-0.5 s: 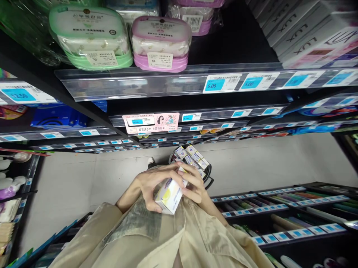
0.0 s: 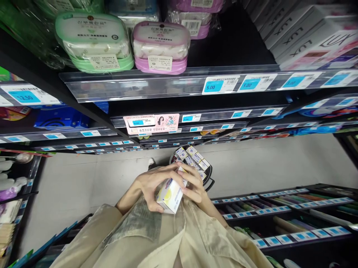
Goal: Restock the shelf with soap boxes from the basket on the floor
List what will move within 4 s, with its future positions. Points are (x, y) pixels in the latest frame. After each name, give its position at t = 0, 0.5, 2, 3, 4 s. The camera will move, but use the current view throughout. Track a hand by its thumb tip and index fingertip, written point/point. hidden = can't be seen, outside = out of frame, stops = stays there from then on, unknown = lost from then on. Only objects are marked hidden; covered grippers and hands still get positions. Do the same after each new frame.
white and yellow soap box: (171, 194) (179, 191) (170, 194) (175, 179) (177, 172)
left hand: (155, 225)/(178, 188) (177, 212)/(184, 190) (168, 219)/(170, 193) (177, 207)/(174, 170) (170, 185)/(164, 158)
right hand: (181, 187)/(178, 192) (182, 188)/(181, 192) (175, 190)/(173, 196) (167, 185)/(177, 186) (173, 187)/(184, 162)

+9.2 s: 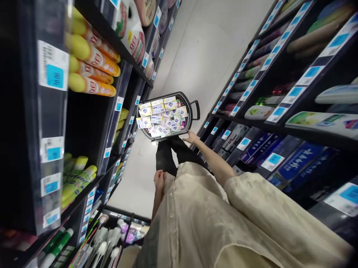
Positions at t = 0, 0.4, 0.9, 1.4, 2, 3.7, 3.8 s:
white and green soap box: hidden hidden hidden (175, 123) (166, 142) (160, 156) (158, 159)
left hand: (162, 171)/(164, 171) (172, 164)/(173, 165) (170, 164)/(172, 166) (166, 164)/(168, 165) (161, 147)/(162, 148) (157, 154)/(155, 154) (157, 159)/(153, 157)
right hand: (182, 139)/(186, 131) (170, 127)/(174, 120) (165, 124)/(172, 118) (171, 122)/(174, 120) (162, 139)/(163, 139) unknown

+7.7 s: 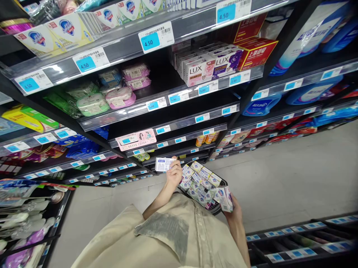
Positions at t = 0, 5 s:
white and green soap box: (164, 164) (129, 142)
left hand: (175, 159)/(172, 160) (156, 154)/(154, 152)

